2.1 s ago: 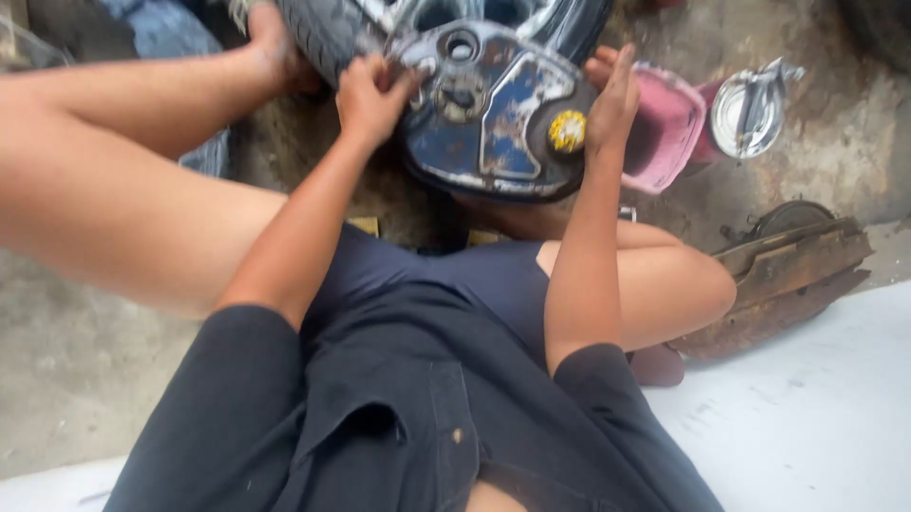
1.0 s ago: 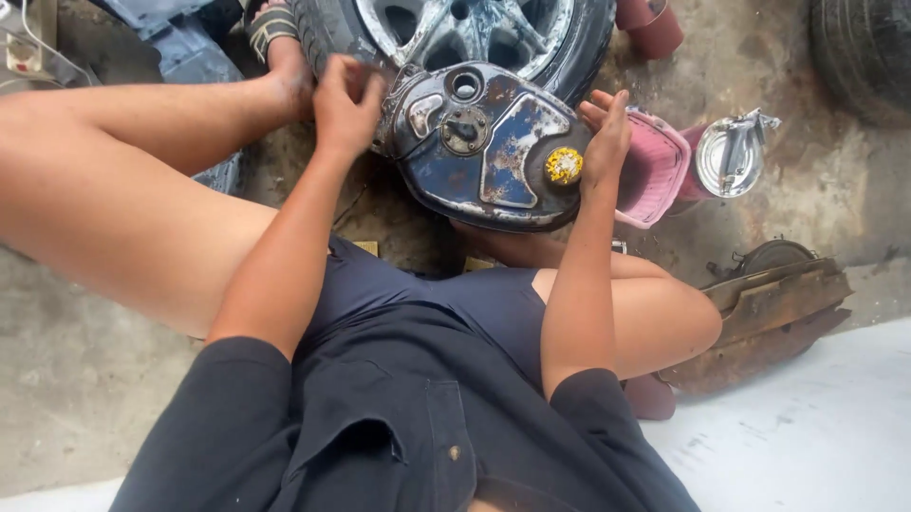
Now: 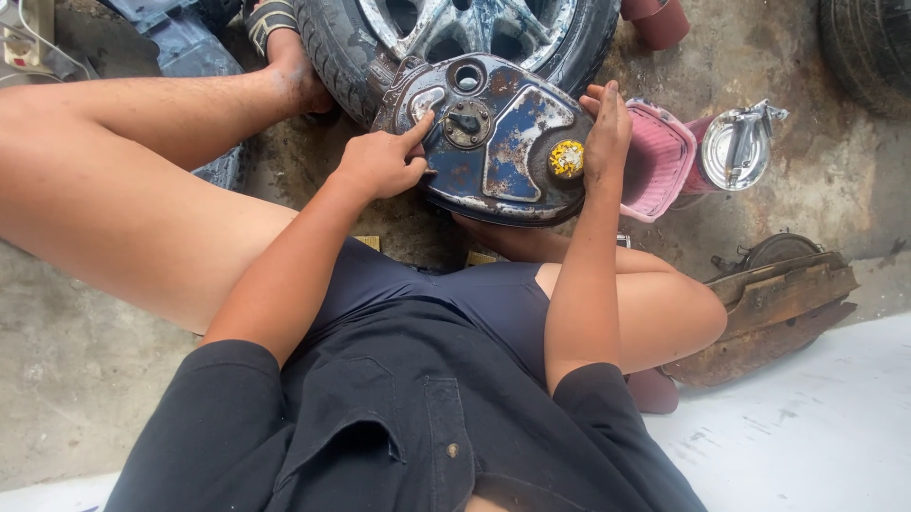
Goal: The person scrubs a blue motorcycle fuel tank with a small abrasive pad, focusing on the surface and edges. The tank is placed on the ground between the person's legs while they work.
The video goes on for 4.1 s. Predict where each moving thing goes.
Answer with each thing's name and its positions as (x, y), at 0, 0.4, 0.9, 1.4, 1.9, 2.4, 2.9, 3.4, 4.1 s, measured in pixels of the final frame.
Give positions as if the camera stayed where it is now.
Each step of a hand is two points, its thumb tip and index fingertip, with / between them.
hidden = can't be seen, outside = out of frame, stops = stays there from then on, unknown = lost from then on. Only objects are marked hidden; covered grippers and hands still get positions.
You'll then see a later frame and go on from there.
small reddish-brown abrasive pad: (416, 149) (411, 147) (400, 102) (406, 98) (407, 94) (421, 75) (417, 82) (410, 102) (409, 93)
left hand: (416, 159)/(433, 113) (419, 151)/(418, 96) (416, 108)/(409, 98) (428, 104)/(412, 105) (430, 93)/(410, 97) (435, 82)/(419, 86) (434, 89)/(420, 95) (433, 100)/(416, 110) (432, 93)/(413, 102)
right hand: (617, 84)/(587, 86) (617, 84)/(586, 88) (616, 85)/(586, 88) (623, 84)/(587, 85) (620, 79)/(582, 83) (639, 151)/(622, 152) (657, 103)/(661, 123) (552, 45)/(537, 57) (560, 51)/(547, 77)

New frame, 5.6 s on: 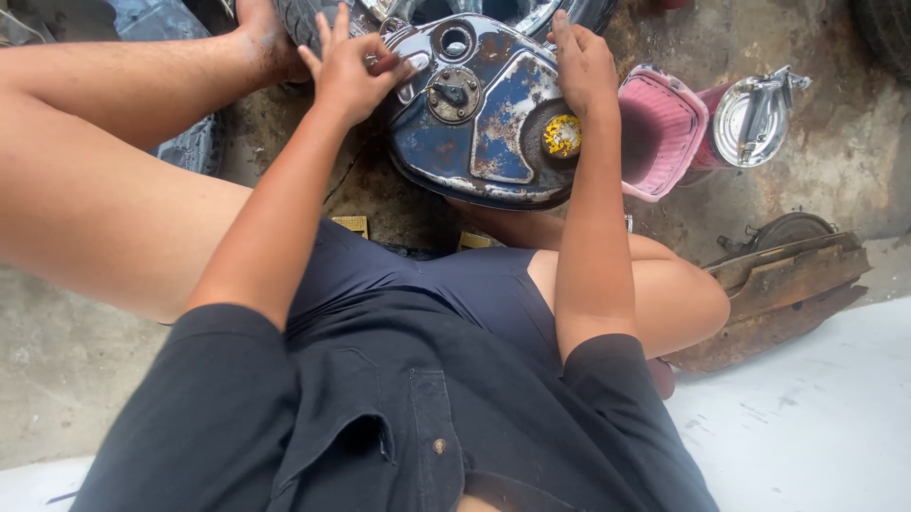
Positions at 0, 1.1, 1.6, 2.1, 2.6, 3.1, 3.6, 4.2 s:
small reddish-brown abrasive pad: (384, 64) (389, 67) (399, 58) (402, 59) (391, 69) (403, 49) (404, 52) (405, 57)
left hand: (409, 66)/(387, 75) (415, 72)/(392, 77) (423, 61)/(399, 69) (425, 62)/(403, 71) (417, 63)/(390, 74) (423, 55)/(399, 60) unknown
right hand: (560, 13)/(544, 44) (565, 11)/(552, 31) (557, 12)/(544, 39) (561, 11)/(544, 36) (560, 17)/(547, 30) (565, 34)/(567, 57) (569, 33)/(569, 57) (567, 51)/(571, 65)

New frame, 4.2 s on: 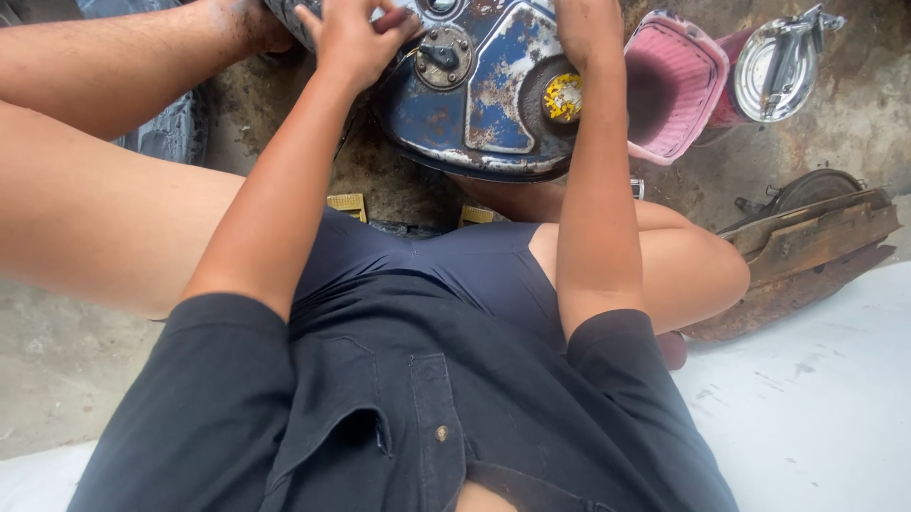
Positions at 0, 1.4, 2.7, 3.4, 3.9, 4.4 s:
small reddish-brown abrasive pad: (390, 20) (375, 15) (351, 52) (363, 47) (372, 47) (376, 57)
left hand: (414, 21)/(391, 22) (403, 16)/(378, 33) (375, 48)/(351, 64) (381, 41)/(359, 57) (396, 43)/(372, 56) (400, 49)/(375, 64)
right hand: (569, 1)/(574, 17) outside/(574, 3) outside outside outside outside

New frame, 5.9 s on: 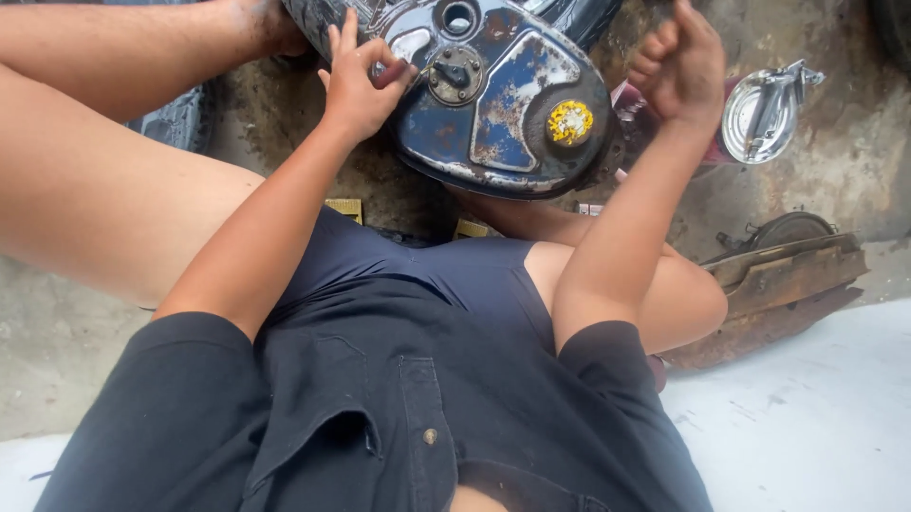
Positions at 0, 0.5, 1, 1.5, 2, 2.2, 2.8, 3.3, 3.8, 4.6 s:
small reddish-brown abrasive pad: (390, 73) (404, 70) (386, 67) (395, 87) (388, 76) (380, 65) (392, 64) (322, 7) (322, 9) (348, 20)
left hand: (411, 64)/(388, 76) (410, 72)/(387, 81) (412, 70)/(390, 78) (411, 79)/(392, 94) (403, 71)/(379, 79) (407, 70)/(384, 79) (412, 67)/(391, 74) outside/(330, 24) outside (363, 18)/(359, 14)
right hand: (678, 13)/(667, 52) outside/(520, 12) outside outside outside outside outside outside (364, 101)/(388, 38) (366, 88)/(402, 33)

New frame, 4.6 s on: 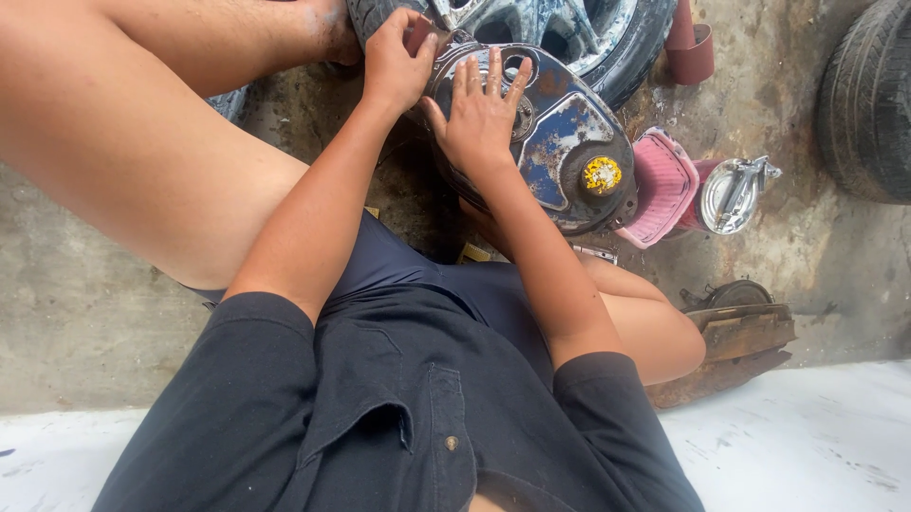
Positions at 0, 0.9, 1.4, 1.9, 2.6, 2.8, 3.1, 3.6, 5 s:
small reddish-brown abrasive pad: (417, 36) (439, 69) (442, 74) (441, 73) (442, 67) (437, 79) (435, 88) (441, 59) (441, 70)
left hand: (431, 37)/(429, 33) (463, 73)/(436, 81) (463, 69)/(437, 84) (464, 71)/(439, 90) (460, 62)/(436, 82) (461, 75)/(434, 95) (456, 80)/(432, 99) (459, 61)/(434, 80) (464, 65)/(440, 82)
right hand: (421, 100)/(460, 58) (611, 71)/(610, 64) (599, 76)/(599, 64) (593, 79)/(590, 67) (589, 79)/(588, 70) stops

